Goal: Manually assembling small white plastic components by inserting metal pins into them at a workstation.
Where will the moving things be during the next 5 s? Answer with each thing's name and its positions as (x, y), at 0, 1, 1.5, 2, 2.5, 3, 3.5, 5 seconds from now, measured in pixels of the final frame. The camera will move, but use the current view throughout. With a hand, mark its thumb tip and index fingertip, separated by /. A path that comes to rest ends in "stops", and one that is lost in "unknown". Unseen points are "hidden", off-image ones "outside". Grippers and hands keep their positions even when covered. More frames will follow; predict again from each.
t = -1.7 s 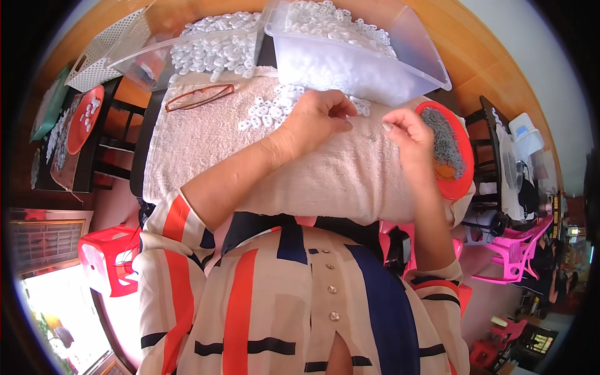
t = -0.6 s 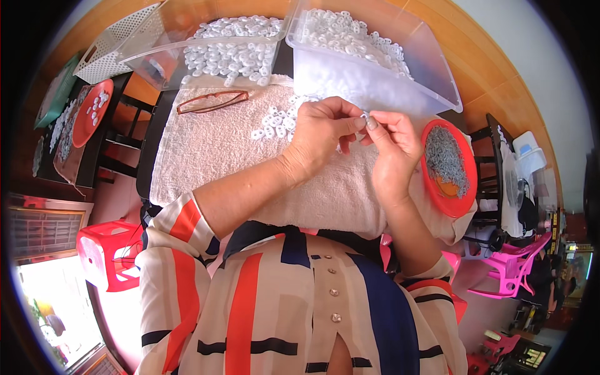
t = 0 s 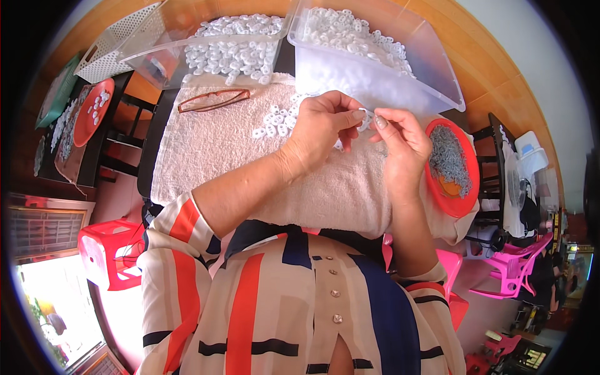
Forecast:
small white plastic base piece: (364, 118) (366, 117) (362, 118) (361, 119) (358, 120) (361, 117) (361, 120) (296, 27)
small metal pin: (372, 115) (369, 120) (370, 116) (365, 118) (360, 121) (365, 115) (365, 120) hidden
left hand: (361, 113)/(359, 114) (363, 120)/(361, 120) (357, 114)/(356, 115) (358, 117)/(355, 118) (356, 119)/(352, 120) (355, 113)/(351, 117) (358, 122)/(355, 123) (293, 29)/(291, 32)
right hand: (379, 120)/(379, 113) (374, 124)/(377, 121) (377, 119)/(378, 111) (370, 122)/(371, 119) (364, 122)/(365, 124) (372, 117)/(371, 117) (369, 121)/(368, 122) (258, 131)/(261, 125)

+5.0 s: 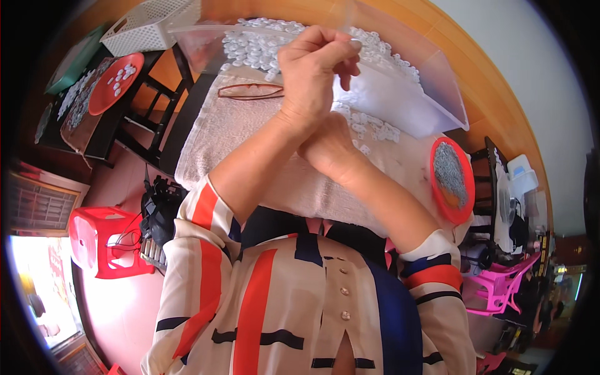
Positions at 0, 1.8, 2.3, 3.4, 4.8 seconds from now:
small white plastic base piece: (356, 43) (384, 122) (389, 125) (389, 129) (391, 135)
small white plastic cover piece: hidden (395, 123) (396, 125) (398, 126) (399, 134)
left hand: (354, 44)/(350, 46) (383, 118)/(376, 120) (388, 123)/(383, 124) (387, 130)/(385, 126) (397, 138)/(397, 137)
right hand: (292, 128)/(294, 123) (396, 122)/(390, 126) (399, 125)/(392, 126) (401, 129)/(393, 132) (399, 134)/(389, 139)

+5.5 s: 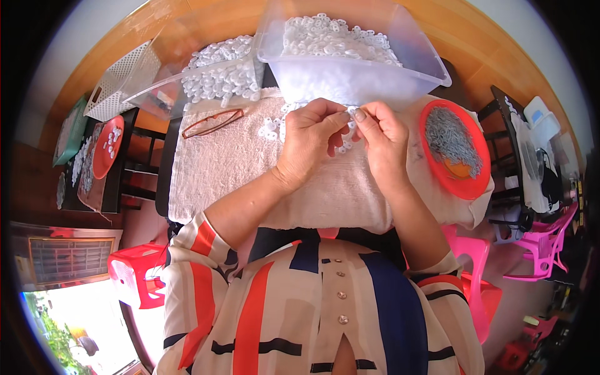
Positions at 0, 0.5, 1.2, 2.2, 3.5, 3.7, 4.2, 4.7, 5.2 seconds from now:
small white plastic cover piece: (353, 112) (371, 105) (356, 136) (356, 136) hidden hidden hidden hidden hidden
left hand: (344, 114)/(347, 117) (331, 109)/(333, 115) (343, 114)/(342, 117) stops
right hand: (356, 112)/(353, 116) (371, 105)/(367, 111) (372, 106)/(370, 103) (357, 117)/(360, 117) (352, 115)/(352, 119) (352, 113)/(354, 115) (350, 118)/(347, 122) stops

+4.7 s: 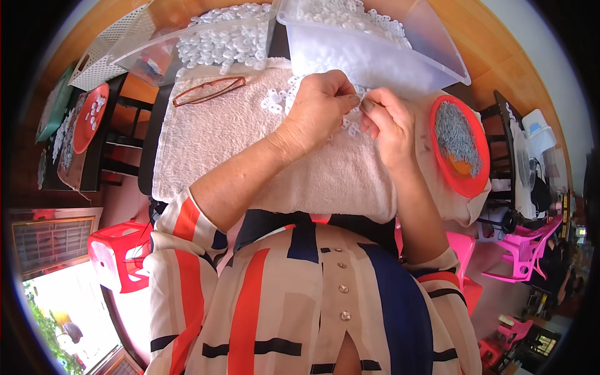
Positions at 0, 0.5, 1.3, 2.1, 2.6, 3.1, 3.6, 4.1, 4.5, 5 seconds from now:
small white plastic base piece: (360, 97) (362, 95) hidden (362, 89) (371, 89) (366, 95) (367, 92) (332, 46) hidden hidden
small white plastic cover piece: hidden hidden (371, 119) (365, 87) (373, 87) (367, 93) (368, 90) (332, 46) hidden hidden
left hand: (356, 100)/(351, 103) (357, 96)/(354, 100) (357, 90)/(354, 97) (357, 88)/(354, 95) (368, 90)/(377, 86) (368, 96)/(375, 93) (369, 94)/(375, 91) (325, 46)/(327, 39) outside (355, 124)/(358, 118)
right hand: (368, 100)/(362, 108) (369, 100)/(362, 104) (378, 117)/(377, 111) (370, 88)/(366, 87) (381, 87)/(372, 96) (375, 92)/(368, 103) (376, 90)/(371, 100) (402, 82)/(397, 91) (398, 126)/(397, 124) (400, 131)/(397, 127)

